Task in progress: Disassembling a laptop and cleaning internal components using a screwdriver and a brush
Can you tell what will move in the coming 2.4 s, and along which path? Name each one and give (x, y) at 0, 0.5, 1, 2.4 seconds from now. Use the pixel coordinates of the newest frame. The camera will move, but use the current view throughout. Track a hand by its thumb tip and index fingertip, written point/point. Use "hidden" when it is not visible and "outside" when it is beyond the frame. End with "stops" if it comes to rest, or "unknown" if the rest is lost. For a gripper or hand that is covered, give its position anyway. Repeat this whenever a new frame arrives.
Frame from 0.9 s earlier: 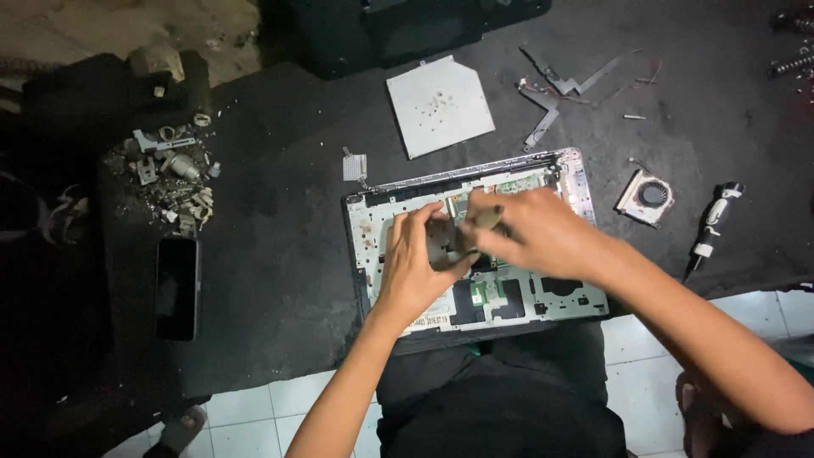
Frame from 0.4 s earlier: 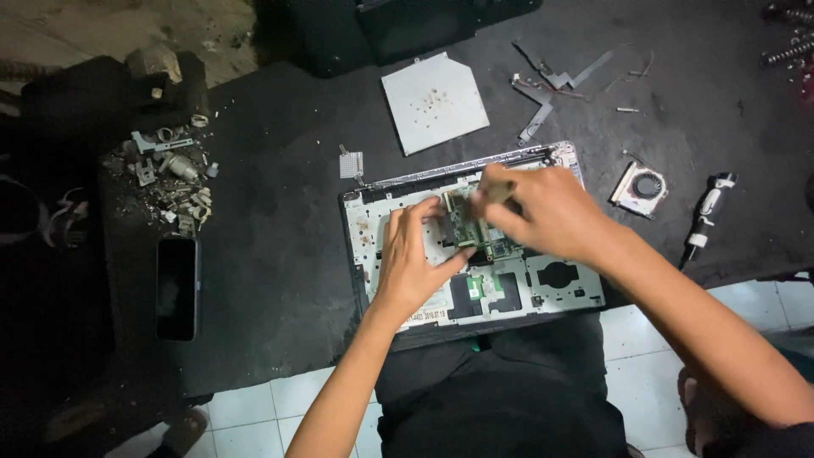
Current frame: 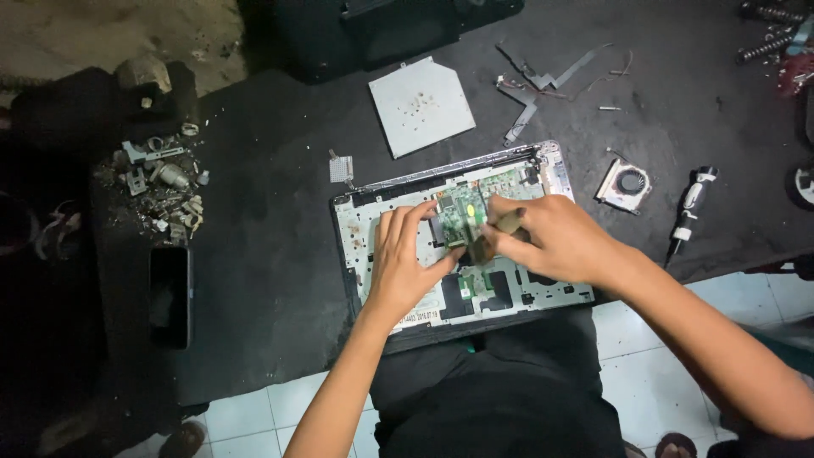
small wooden-handled cleaning brush: (497, 233) (570, 258) (609, 207) (613, 193)
right hand: (494, 233)/(500, 234) (553, 254)/(554, 269) (601, 193)/(605, 208) (617, 165)/(618, 197)

